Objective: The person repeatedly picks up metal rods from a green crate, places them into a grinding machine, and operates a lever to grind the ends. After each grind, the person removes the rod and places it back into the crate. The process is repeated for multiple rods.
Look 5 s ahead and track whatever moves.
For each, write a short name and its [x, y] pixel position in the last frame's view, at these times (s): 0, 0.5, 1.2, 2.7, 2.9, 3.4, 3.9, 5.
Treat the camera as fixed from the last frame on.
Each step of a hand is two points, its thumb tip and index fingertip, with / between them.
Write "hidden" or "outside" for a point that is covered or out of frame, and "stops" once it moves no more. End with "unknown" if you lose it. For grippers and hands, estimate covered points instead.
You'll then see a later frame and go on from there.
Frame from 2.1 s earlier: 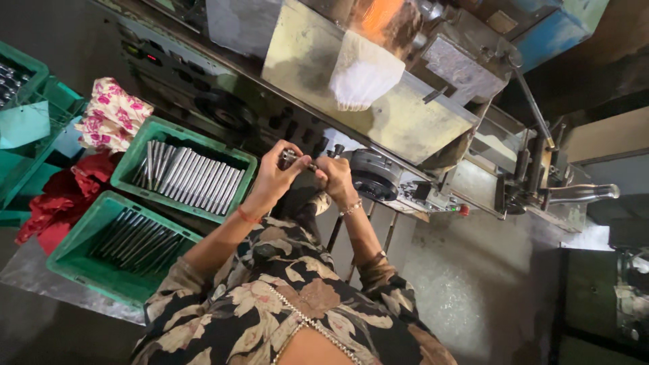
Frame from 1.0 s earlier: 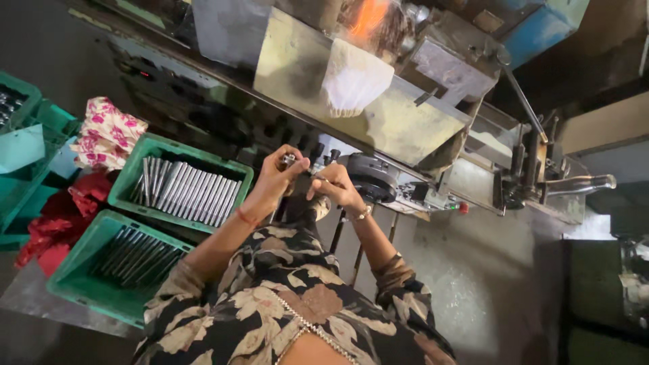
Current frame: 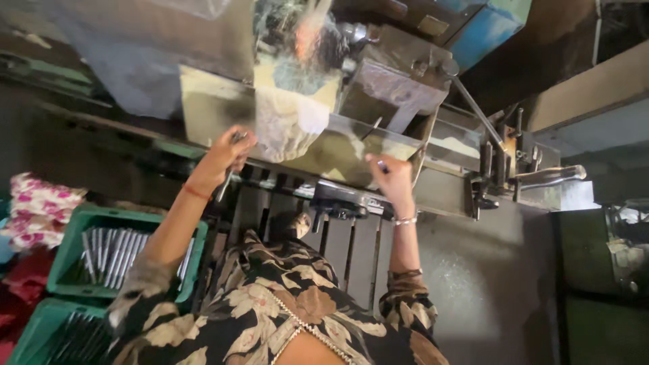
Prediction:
steel rod: [227, 176] [318, 57] [311, 63] [313, 57] [316, 56] [328, 23] [308, 29] [307, 20]
steel rod: hidden hidden hidden [307, 31] [311, 33] [321, 17] [300, 26] [301, 33]
small metal wrench: [382, 166] hidden hidden hidden hidden hidden hidden [468, 193]
metal ring clamp: [238, 136] hidden hidden hidden hidden outside [290, 11] [288, 6]
metal ring clamp: hidden hidden hidden [289, 15] [294, 12] outside [278, 13] [279, 16]
left hand: [255, 140]/[249, 141] [318, 18]/[314, 25] [313, 15]/[312, 21] [310, 12]/[305, 11] [318, 12]/[310, 9] [331, 0]/outside [309, 5]/outside outside
right hand: [371, 159]/[375, 163] [499, 115]/[503, 127] [498, 132]/[493, 144] [499, 137]/[495, 150] [506, 130]/[501, 143] [508, 129]/[502, 144] [508, 129]/[502, 142] [492, 178]/[478, 177]

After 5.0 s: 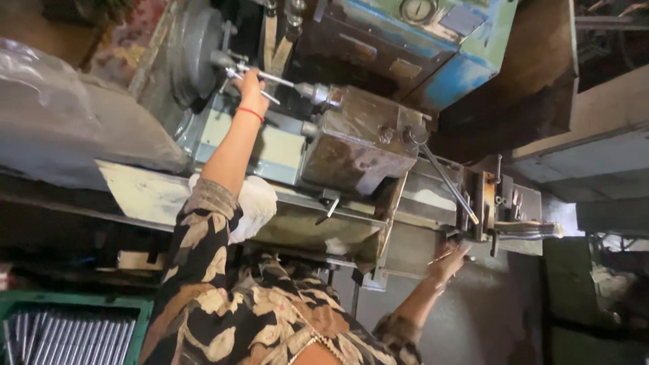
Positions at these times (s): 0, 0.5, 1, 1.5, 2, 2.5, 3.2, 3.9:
steel rod: [258, 90] [221, 135] [101, 270] [18, 345] outside [73, 358] hidden hidden
small metal wrench: [442, 257] [355, 272] [236, 294] [61, 325] [39, 346] [60, 329] [214, 309] [213, 306]
metal ring clamp: [231, 74] [220, 124] [101, 268] [19, 343] outside [21, 341] [194, 299] [195, 302]
left hand: [258, 53]/[237, 52] [240, 133]/[235, 144] [123, 261]/[104, 268] [33, 317]/[43, 336] [16, 341]/[31, 363] [78, 337]/[83, 336] [8, 331]/outside [56, 300]/[63, 303]
right hand: [467, 242]/[453, 239] [382, 283]/[372, 282] [245, 256]/[240, 254] [66, 311]/[65, 325] [45, 341]/[39, 342] [59, 334]/[59, 325] [213, 308]/[214, 300] [215, 309]/[215, 301]

